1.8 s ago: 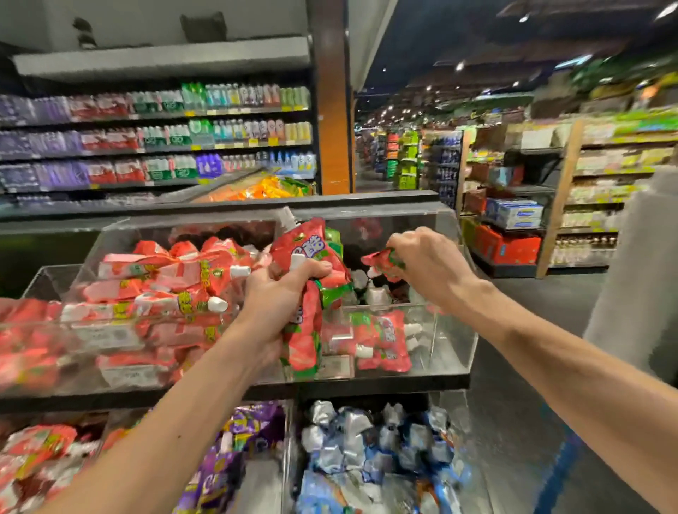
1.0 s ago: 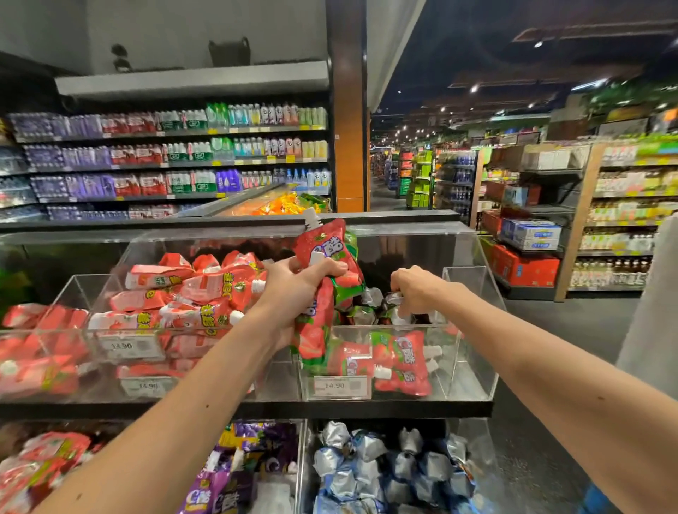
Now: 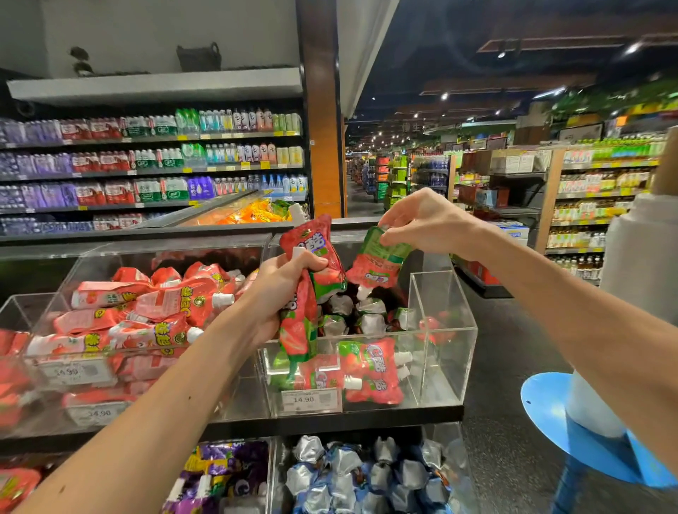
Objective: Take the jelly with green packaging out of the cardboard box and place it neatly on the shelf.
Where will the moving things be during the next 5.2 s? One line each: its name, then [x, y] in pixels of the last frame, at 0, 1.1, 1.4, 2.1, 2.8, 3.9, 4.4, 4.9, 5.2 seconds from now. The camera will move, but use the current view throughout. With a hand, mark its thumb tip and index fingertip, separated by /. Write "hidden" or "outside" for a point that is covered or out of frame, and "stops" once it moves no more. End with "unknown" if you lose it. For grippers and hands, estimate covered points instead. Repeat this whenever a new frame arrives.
red and green jelly pouch: [379, 260] [370, 308] [370, 308] hidden hidden hidden hidden hidden hidden
red and green jelly pouch: [317, 254] [313, 259] [314, 250] [370, 256] [363, 263] [375, 261] [364, 324] [371, 355] [400, 358]
red and green jelly pouch: [298, 318] [297, 327] [298, 312] [328, 264] [313, 323] [307, 346] stops
left hand: [327, 264]/[329, 268] [328, 273]/[323, 274] [331, 252]/[324, 257] [306, 213]/[317, 238] [309, 334]/[315, 322] [358, 282]/[361, 265] [354, 327]/[362, 308] [361, 349]/[360, 339] [395, 283]/[400, 276]
right hand: [381, 237]/[379, 232] [384, 302]/[390, 284] [332, 246]/[328, 263] [362, 248]/[348, 260] [351, 276]/[357, 270] [359, 269]/[350, 265] [369, 323]/[364, 301] [380, 314]/[373, 311] [433, 307]/[430, 314]

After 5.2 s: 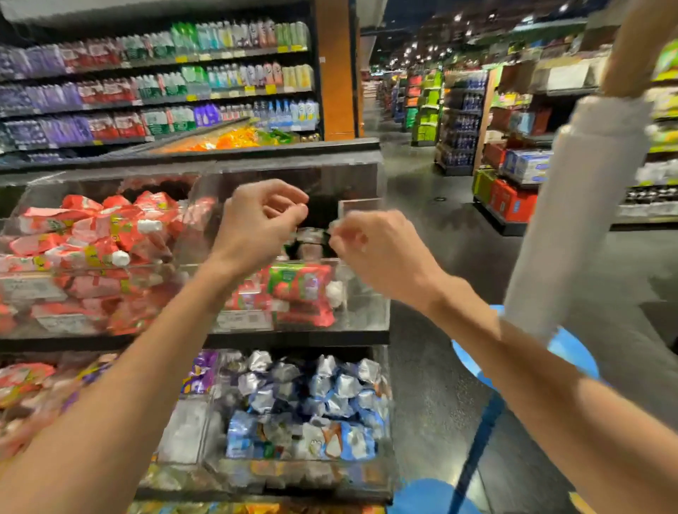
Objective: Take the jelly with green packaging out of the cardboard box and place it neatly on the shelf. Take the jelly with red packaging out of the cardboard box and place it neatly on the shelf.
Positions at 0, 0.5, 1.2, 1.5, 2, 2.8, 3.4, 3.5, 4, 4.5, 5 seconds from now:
red jelly pouch: hidden hidden outside outside outside outside outside [622, 499] [230, 428] outside outside
red jelly pouch: hidden hidden outside outside outside outside outside outside [286, 492] outside outside
left hand: [304, 209]/[310, 202] outside outside outside outside outside outside outside [264, 509]/[243, 452] outside outside
right hand: [339, 235]/[340, 243] outside outside outside outside outside outside outside [238, 513]/[236, 471] outside outside

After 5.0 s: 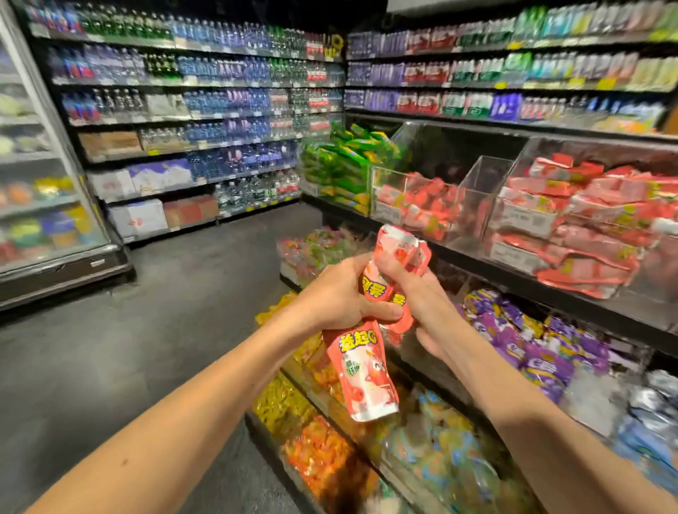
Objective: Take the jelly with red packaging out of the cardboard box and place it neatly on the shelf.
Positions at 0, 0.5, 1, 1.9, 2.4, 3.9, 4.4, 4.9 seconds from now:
red jelly pouch: [362, 371] [391, 279] [383, 193] [432, 142] [451, 190] [445, 218] stops
red jelly pouch: [388, 265] [424, 193] [445, 153] [404, 116] [423, 103] [414, 119] [446, 166] [417, 167]
red jelly pouch: [400, 307] [434, 228] [450, 186] [426, 153] [451, 145] [475, 143] [499, 152] [494, 153]
red jelly pouch: hidden hidden [428, 153] [406, 137] hidden hidden hidden hidden
left hand: [402, 312]/[397, 276] [428, 242]/[434, 201] [402, 153]/[397, 139] [420, 139]/[428, 121] [430, 184]/[441, 177] [441, 130]/[446, 116] [481, 188]/[479, 170] [474, 174]/[479, 181]
right hand: [374, 256]/[369, 258] [405, 198]/[411, 191] [459, 141]/[437, 146] [433, 117]/[421, 130] [459, 109]/[451, 120] [452, 122]/[476, 139] [485, 131]/[500, 145] [479, 132]/[495, 147]

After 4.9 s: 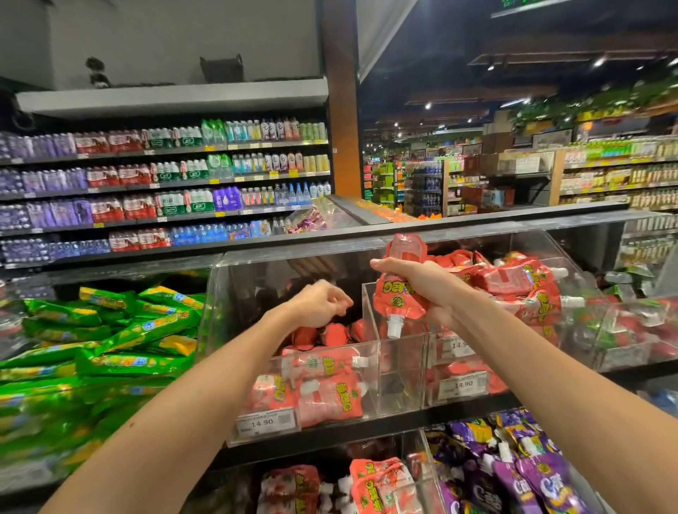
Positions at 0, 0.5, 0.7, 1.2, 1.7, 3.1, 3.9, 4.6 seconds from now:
red jelly pouch: [399, 284] [322, 287] [291, 290] [270, 308] [261, 342] hidden hidden hidden
red jelly pouch: hidden [343, 321] [317, 271] [311, 284] [310, 307] [268, 344] hidden hidden
left hand: [346, 304]/[352, 308] [334, 265]/[333, 235] [292, 276]/[295, 243] [268, 303]/[271, 282] [264, 347]/[253, 320] [253, 321]/[255, 315] outside outside
right hand: [370, 264]/[379, 272] [295, 299]/[287, 279] [277, 292]/[287, 278] [302, 274]/[309, 283] [302, 280]/[307, 294] [260, 329]/[263, 334] outside outside

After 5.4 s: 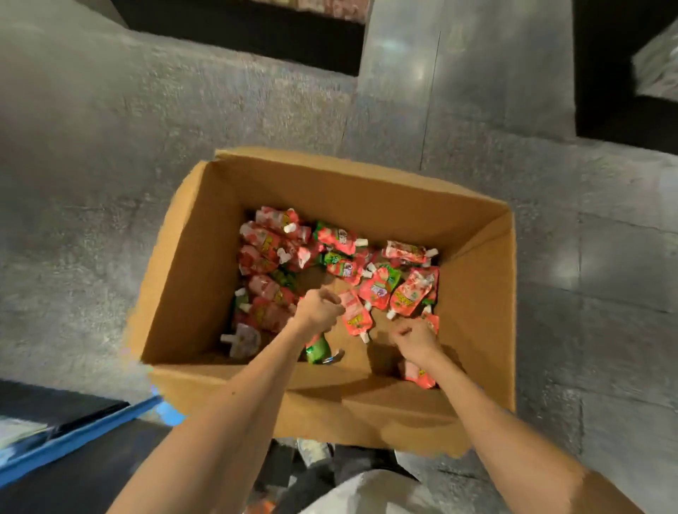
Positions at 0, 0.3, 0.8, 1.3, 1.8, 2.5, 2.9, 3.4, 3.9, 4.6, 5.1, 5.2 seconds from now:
red jelly pouch: [355, 315] [355, 315] [354, 294] [348, 271] [344, 249] hidden hidden hidden hidden hidden hidden hidden
red jelly pouch: [410, 293] [410, 293] [389, 294] [386, 299] [376, 322] hidden hidden hidden hidden hidden hidden hidden
red and green jelly pouch: [379, 285] [379, 285] [378, 283] [382, 298] [379, 304] hidden hidden hidden hidden hidden hidden hidden
left hand: [341, 311]/[337, 309] [344, 313]/[364, 292] [329, 304]/[330, 295] [330, 272]/[319, 272] [347, 263]/[340, 267] unknown
right hand: [391, 338]/[389, 340] [388, 299]/[425, 297] [368, 278]/[401, 290] [371, 294]/[401, 286] [363, 301]/[374, 298] unknown

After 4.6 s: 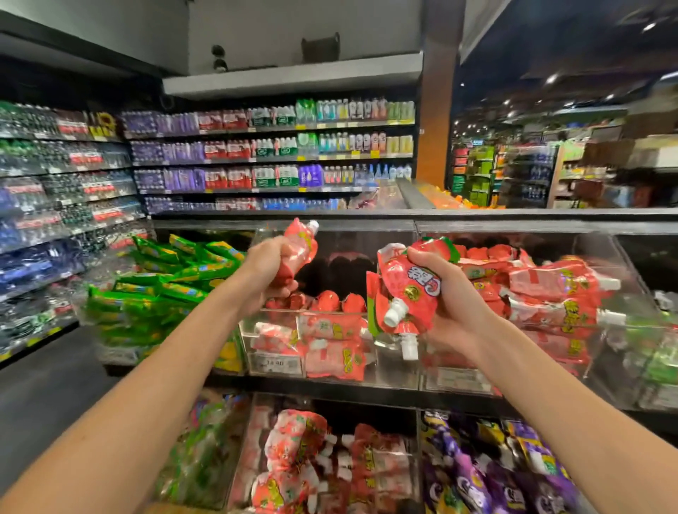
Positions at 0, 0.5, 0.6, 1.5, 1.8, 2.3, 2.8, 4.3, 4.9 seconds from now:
red jelly pouch: [297, 250] [311, 287] [311, 286] [308, 290] [308, 290] [308, 290] hidden hidden hidden
red jelly pouch: [394, 270] [369, 270] [368, 270] [349, 263] [344, 264] [336, 243] [336, 287] hidden hidden
red and green jelly pouch: [417, 281] [390, 277] [390, 279] [371, 280] [392, 268] [423, 271] [419, 280] outside outside
red and green jelly pouch: [377, 305] [356, 306] [356, 306] [347, 312] [383, 303] [393, 289] [389, 292] outside outside
left hand: [291, 252]/[296, 258] [322, 291]/[310, 274] [333, 291]/[311, 279] [362, 254]/[369, 258] [343, 234]/[348, 234] [339, 237]/[345, 215] [336, 293]/[353, 276] outside outside
right hand: [404, 253]/[385, 258] [376, 254]/[360, 264] [375, 257]/[360, 268] [356, 257]/[344, 265] [376, 247]/[367, 261] [404, 256]/[404, 258] [399, 266]/[397, 266] outside outside

